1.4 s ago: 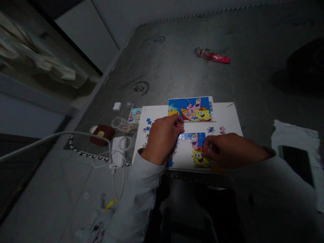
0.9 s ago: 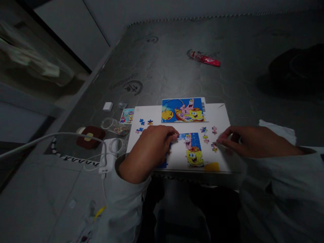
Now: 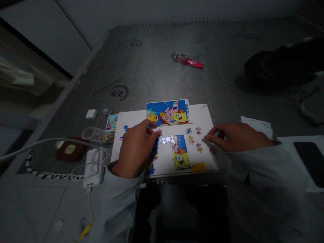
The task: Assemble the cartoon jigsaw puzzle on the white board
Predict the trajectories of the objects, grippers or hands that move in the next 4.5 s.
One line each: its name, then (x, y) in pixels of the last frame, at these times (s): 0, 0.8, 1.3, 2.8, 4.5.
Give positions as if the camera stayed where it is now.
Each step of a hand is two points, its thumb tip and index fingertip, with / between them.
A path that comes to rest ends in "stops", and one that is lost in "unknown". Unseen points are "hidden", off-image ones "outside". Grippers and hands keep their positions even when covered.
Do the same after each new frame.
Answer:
pink and blue jigsaw piece: hidden hidden hidden (210, 147) (174, 145)
left hand: (158, 132)/(156, 128) (155, 141)/(163, 135) (154, 138)/(161, 132) (150, 137)/(158, 130) (170, 142)/(172, 143)
right hand: (206, 138)/(210, 139) (205, 140)/(207, 140) (206, 139)/(205, 130) (210, 148)/(212, 146) (179, 143)/(178, 141)

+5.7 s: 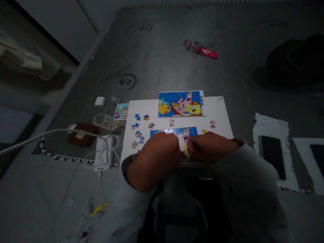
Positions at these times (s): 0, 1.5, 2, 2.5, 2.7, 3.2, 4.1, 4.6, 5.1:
left hand: (178, 152)/(172, 157) (181, 155)/(173, 155) (163, 147)/(155, 153) (155, 145)/(148, 152) (154, 144)/(146, 147) (155, 144)/(148, 141) (148, 134)/(142, 140) (154, 132)/(146, 139) (156, 136)/(146, 143)
right hand: (194, 156)/(191, 154) (194, 155)/(191, 154) (194, 155)/(193, 153) (190, 153)/(191, 151) (190, 155)/(192, 152) (193, 156)/(194, 155) (200, 132)/(209, 134) (212, 128)/(220, 132) (226, 132)/(231, 133)

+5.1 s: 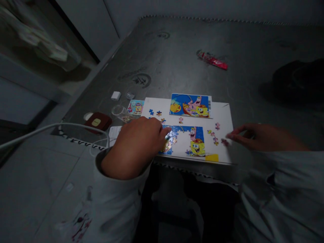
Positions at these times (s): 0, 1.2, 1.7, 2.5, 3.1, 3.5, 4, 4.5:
pink jigsaw piece: (181, 120) (181, 120) (181, 120) (181, 121) (183, 120) (183, 134) (184, 153) (184, 152)
left hand: (167, 129)/(156, 135) (171, 118)/(171, 116) (180, 122)/(179, 119) (180, 123)/(183, 119) (181, 123)/(184, 120) (181, 133)/(186, 133) (180, 146)/(183, 146) (180, 146)/(181, 145)
right hand: (228, 135)/(233, 137) (219, 138)/(222, 138) (214, 139)/(216, 138) (209, 140)/(211, 140) (207, 141)/(209, 141) (197, 145)/(201, 144) (190, 152)/(192, 149) (189, 152)/(192, 149)

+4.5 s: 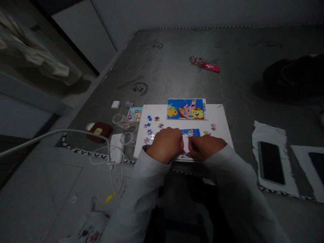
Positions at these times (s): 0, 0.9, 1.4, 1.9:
left hand: (180, 148)/(180, 148) (157, 139)/(156, 139) (143, 130)/(141, 133) (140, 132)/(138, 133)
right hand: (189, 154)/(191, 151) (188, 152)/(192, 151) (186, 139)/(191, 139) (188, 137)/(195, 139)

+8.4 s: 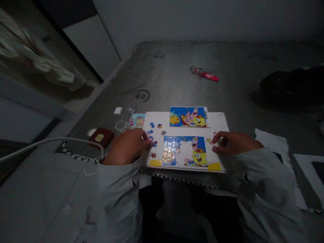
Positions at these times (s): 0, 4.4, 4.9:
left hand: (150, 143)/(147, 145) (152, 155)/(156, 152) (154, 154)/(155, 153)
right hand: (214, 149)/(214, 145) (193, 162)/(207, 165) (193, 162)/(207, 165)

